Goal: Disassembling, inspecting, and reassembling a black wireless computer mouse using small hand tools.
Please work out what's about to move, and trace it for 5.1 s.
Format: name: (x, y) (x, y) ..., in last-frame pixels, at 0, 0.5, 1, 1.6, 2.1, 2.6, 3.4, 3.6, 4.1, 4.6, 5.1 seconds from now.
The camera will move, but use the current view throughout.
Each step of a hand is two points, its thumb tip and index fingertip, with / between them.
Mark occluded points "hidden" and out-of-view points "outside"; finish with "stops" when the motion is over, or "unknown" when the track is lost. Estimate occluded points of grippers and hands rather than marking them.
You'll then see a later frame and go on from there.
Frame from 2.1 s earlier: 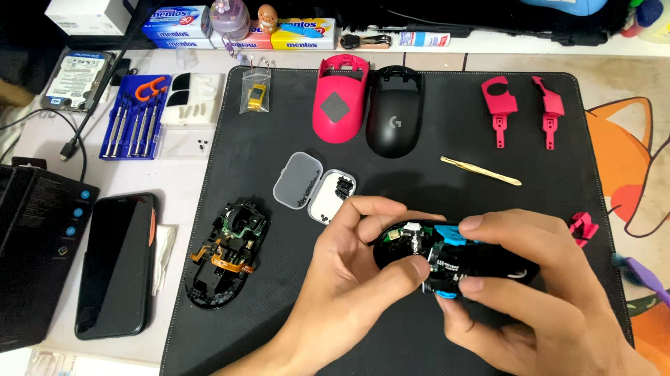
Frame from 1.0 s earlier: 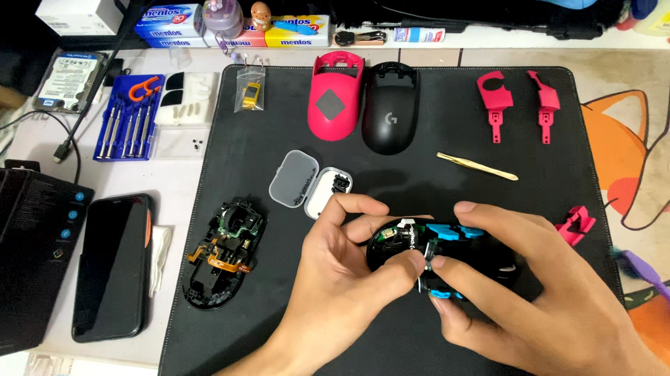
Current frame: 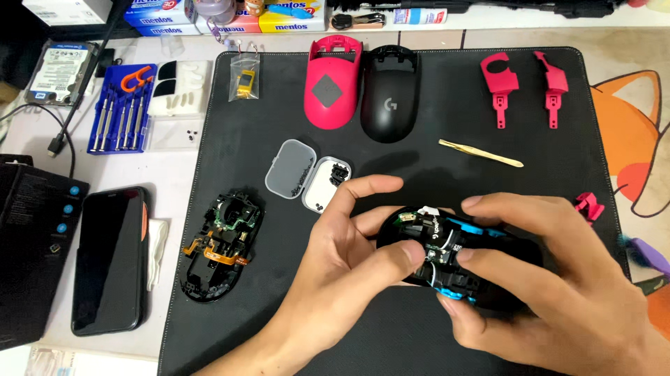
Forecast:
black wireless mouse with blue side buttons: (459, 258) (459, 259) (455, 252) (445, 209) (449, 196) (437, 186) (321, 294) (356, 314) (336, 291) (345, 285) (323, 275)
small silver precision screwdriver: hidden hidden hidden (477, 247) (477, 247) (477, 247) (506, 219) (442, 224) (288, 138) (284, 147) (308, 139)
left hand: (418, 252)/(405, 187) (425, 258)/(407, 189) (420, 248)/(400, 195) (397, 238)/(413, 179) (428, 258)/(444, 187) (424, 254)/(432, 187) (325, 362)/(334, 268) outside/(361, 289) (324, 351)/(343, 263) (344, 346)/(347, 263) (329, 335)/(334, 265)
right hand: (449, 284)/(462, 255) (451, 278)/(454, 253) (443, 282)/(447, 263) (457, 253)/(512, 185) (483, 237)/(520, 183) (517, 203)/(530, 180) (494, 229)/(484, 227) (439, 227)/(430, 226) (294, 138)/(291, 139) (293, 143)/(288, 143) (318, 132)/(315, 136)

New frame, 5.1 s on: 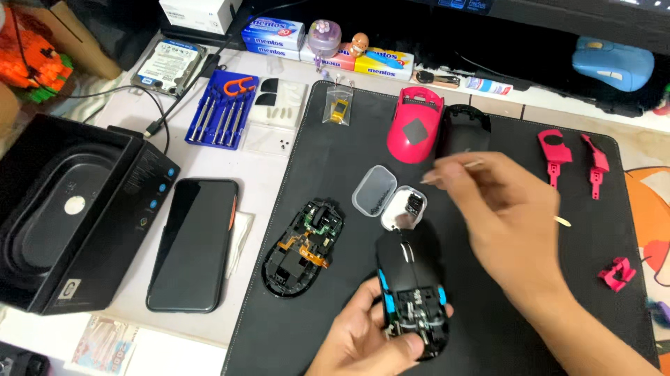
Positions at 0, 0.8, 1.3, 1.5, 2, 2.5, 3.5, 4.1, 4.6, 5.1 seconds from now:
small silver precision screwdriver: (450, 173) (486, 326) (488, 331) (490, 330) (485, 332) (488, 341) (485, 345) (485, 343) stops
right hand: (448, 169)/(437, 171) (490, 317)/(477, 315) (488, 322)/(482, 319) (489, 320)/(482, 320) (482, 320)/(478, 319) (486, 322)/(476, 326) (479, 322)/(470, 332) (478, 319)/(472, 329) (476, 318)/(472, 327) (475, 313)/(471, 319)

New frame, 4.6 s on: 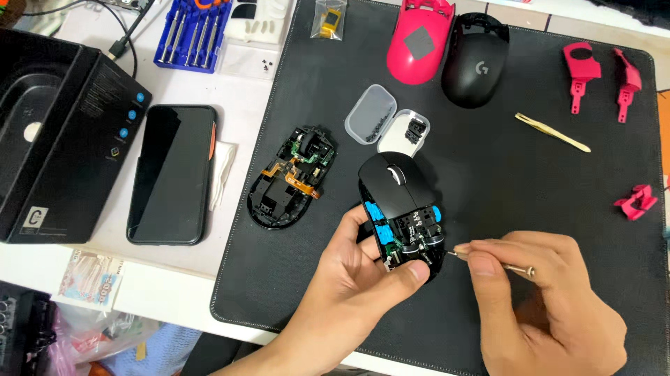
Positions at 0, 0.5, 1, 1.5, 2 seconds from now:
right hand: (479, 239)/(475, 249) (478, 236)/(474, 242) (471, 236)/(466, 242) (470, 237)/(460, 246) (466, 235)/(459, 245)

